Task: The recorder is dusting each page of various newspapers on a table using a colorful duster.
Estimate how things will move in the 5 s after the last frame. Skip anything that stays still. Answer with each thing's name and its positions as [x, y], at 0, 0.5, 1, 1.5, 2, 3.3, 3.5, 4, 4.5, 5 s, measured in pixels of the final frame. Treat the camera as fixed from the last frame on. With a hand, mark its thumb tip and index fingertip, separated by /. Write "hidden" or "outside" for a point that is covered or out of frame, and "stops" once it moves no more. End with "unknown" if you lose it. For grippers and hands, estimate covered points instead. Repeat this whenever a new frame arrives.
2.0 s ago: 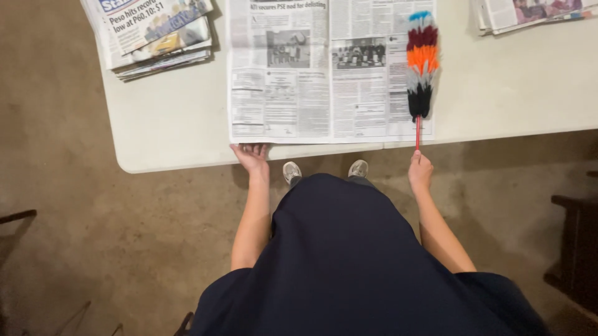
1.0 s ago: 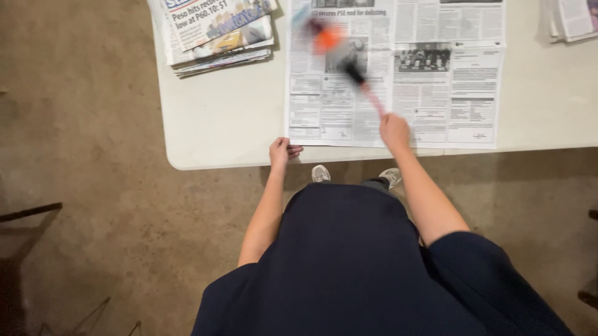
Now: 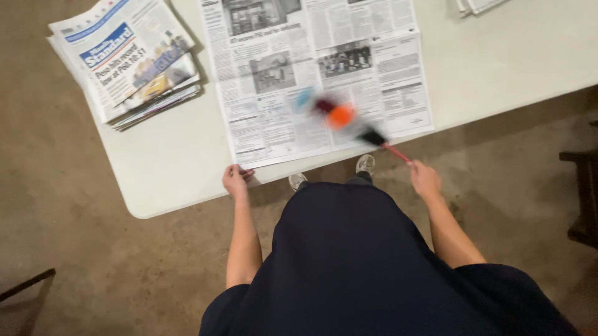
multicolored duster with red handle: [355, 126] [453, 66] [448, 79] [458, 79] [470, 61] [298, 106] [305, 89] [285, 49] [295, 60] [343, 123]
Manila Standard newspaper with Malampaya headline: [316, 54] [325, 56] [324, 54] [324, 58] [324, 64] [319, 55] stops
left hand: [237, 163]/[242, 164] [357, 132]/[356, 124] [403, 125]/[401, 120] [354, 108]/[352, 103] [282, 150]/[276, 142] [235, 157]/[240, 159] [236, 157]/[242, 158] [239, 161]/[245, 162] [239, 161]/[245, 163] [233, 158]/[234, 158]
right hand: [409, 161]/[412, 164] [466, 136]/[462, 148] [466, 143]/[462, 159] [471, 147]/[467, 162] [463, 131]/[455, 146] [357, 141]/[361, 145] [343, 148]/[351, 153] [314, 109]/[321, 124] [349, 93]/[355, 101] [400, 157]/[403, 161]

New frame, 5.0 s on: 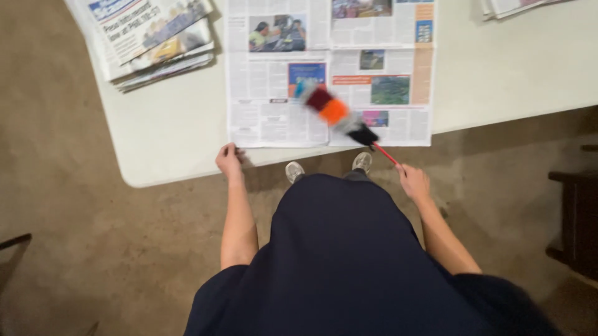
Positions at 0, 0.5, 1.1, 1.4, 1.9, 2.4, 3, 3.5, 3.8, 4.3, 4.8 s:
multicolored duster with red handle: [348, 122] [464, 71] [457, 77] [462, 76] [485, 65] [515, 8] [415, 50] [323, 113] [334, 85] [280, 51] [279, 55]
Manila Standard newspaper with Malampaya headline: [330, 50] [332, 48] [334, 48] [339, 50] [337, 54] [333, 56] [331, 60] [340, 61] [341, 57] [338, 51] [339, 52]
left hand: [232, 143]/[233, 143] [356, 143]/[355, 129] [390, 134]/[393, 127] [386, 124]/[383, 122] [373, 102]/[371, 107] [356, 90]/[355, 91] [257, 146]/[248, 144] [255, 149]/[259, 152] [250, 144]/[257, 149] [247, 141]/[259, 146] [245, 146]/[257, 152]
right hand: [400, 164]/[401, 168] [442, 141]/[434, 156] [455, 146]/[449, 161] [457, 147]/[451, 162] [476, 139]/[468, 156] [477, 93]/[462, 113] [424, 120]/[419, 133] [386, 143]/[388, 149] [373, 146]/[376, 151] [328, 106]/[332, 111] [345, 86]/[347, 91]

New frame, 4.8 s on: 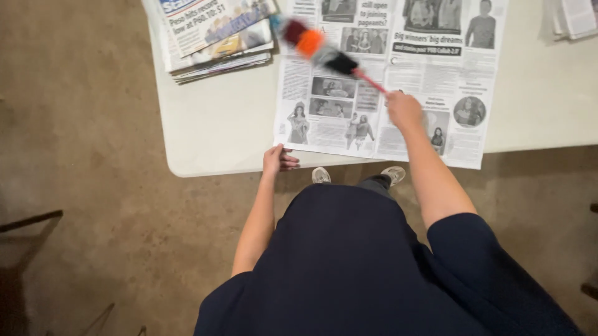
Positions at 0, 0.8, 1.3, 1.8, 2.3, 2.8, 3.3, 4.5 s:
multicolored duster with red handle: [327, 54] [593, 125] [578, 104] [589, 99] [473, 72] [422, 26] [384, 14] [413, 35]
Manila Standard newspaper with Malampaya headline: [389, 58] [396, 56] [379, 60] [378, 63] [324, 61] [326, 55] [322, 56] [336, 71]
left hand: [279, 142]/[290, 149] [302, 135]/[297, 143] [425, 167]/[437, 151] [381, 127]/[381, 127] [280, 137]/[281, 142] [279, 140]/[281, 146] [259, 136]/[249, 123] [283, 121]/[277, 117]
right hand: [391, 93]/[391, 99] [486, 182]/[472, 191] [501, 175]/[493, 190] [502, 163]/[491, 177] [439, 147]/[436, 152] [408, 114]/[408, 124] [388, 106]/[389, 116] [368, 139]/[380, 119]

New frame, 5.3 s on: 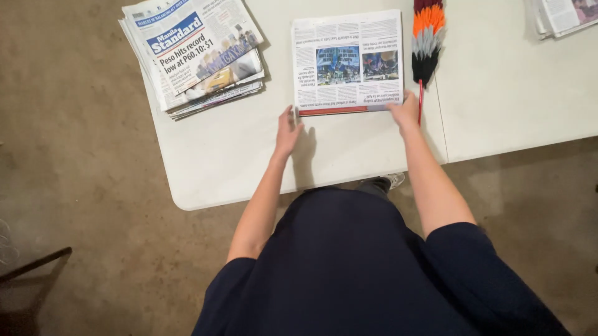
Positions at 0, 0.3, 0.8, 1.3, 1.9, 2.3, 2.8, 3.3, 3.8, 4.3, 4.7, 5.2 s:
Manila Standard newspaper with Malampaya headline: [348, 63] [352, 68] [376, 53] [570, 26] outside outside outside stops
Manila Standard newspaper with peso headline: [194, 41] [194, 41] [194, 41] [194, 41] [194, 41] [194, 41] [194, 41] [194, 41] [223, 41] [289, 74] [345, 73] [393, 45]
left hand: [301, 124]/[290, 105] [320, 129]/[305, 97] [330, 75]/[330, 62] [475, 38]/[469, 33] [528, 42]/[515, 26] [553, 52]/[555, 19] [462, 51]/[462, 39] [273, 89]/[265, 80] [236, 109]/[233, 105] [262, 107]/[267, 106] [325, 87]/[321, 90] [367, 63]/[360, 72]
right hand: [387, 104]/[405, 87] [388, 110]/[394, 105] [398, 125]/[395, 112] outside outside outside [553, 12]/outside [331, 46]/[327, 44] [278, 35]/[283, 32] [362, 80]/[360, 77] [408, 84]/[410, 73] [447, 8]/outside

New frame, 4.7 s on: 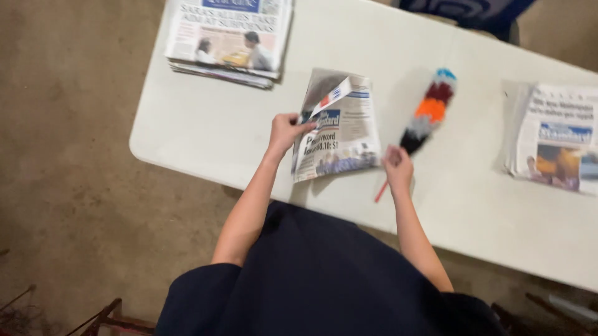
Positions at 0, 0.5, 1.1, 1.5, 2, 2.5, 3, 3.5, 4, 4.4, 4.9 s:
multicolored duster with red handle: [420, 129] [420, 129] [420, 129] [420, 129] [421, 132] [444, 119] [400, 99] [386, 105] [346, 184] [452, 129] [437, 111]
Manila Standard newspaper with peso headline: [338, 126] [393, 142] [413, 132] [362, 99] [335, 122] [379, 124] [372, 120] [364, 114] [375, 114] stops
left hand: [314, 126]/[309, 127] [363, 136]/[353, 140] [345, 146]/[348, 137] [306, 83]/[300, 72] [291, 132]/[280, 114] [340, 125]/[330, 92] [315, 171]/[319, 152] [296, 168]/[310, 153] [296, 159]/[296, 148] [346, 175]/[350, 165] [377, 191]/[381, 186]
right hand: [384, 157]/[390, 148] [449, 132]/[451, 123] [473, 90]/[483, 94] [470, 154]/[478, 151] [383, 193]/[392, 189] [415, 192]/[415, 189] [401, 167]/[401, 166] [407, 172]/[402, 166] [415, 214]/[414, 214] [439, 191]/[434, 198] [441, 170]/[430, 181]

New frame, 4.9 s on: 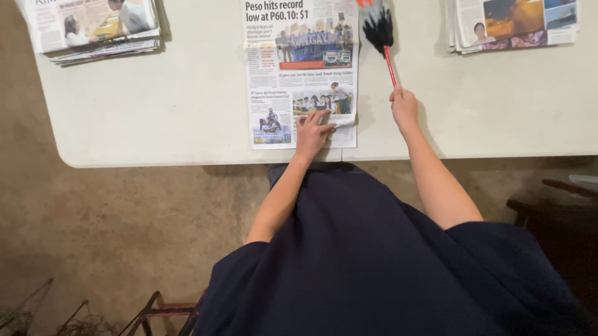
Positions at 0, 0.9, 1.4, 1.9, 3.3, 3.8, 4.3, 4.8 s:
multicolored duster with red handle: [376, 19] [336, 57] [224, 118] [230, 96] [280, 123] [341, 105] [408, 94] [409, 69]
Manila Standard newspaper with peso headline: [302, 49] [251, 58] [254, 50] [254, 54] [243, 45] [234, 44] [233, 48] [246, 53]
left hand: [333, 132]/[335, 126] [165, 135]/[166, 127] [159, 130]/[170, 130] [154, 134]/[170, 135] [145, 135]/[146, 135] [274, 129]/[271, 123] [324, 133]/[324, 128] [292, 103]/[291, 95]
right hand: [398, 86]/[392, 102] [360, 123]/[358, 135] [290, 151]/[294, 152] [283, 142]/[289, 147] [339, 161]/[344, 163] [375, 165]/[378, 170] [402, 159]/[399, 170] [399, 148]/[395, 158]

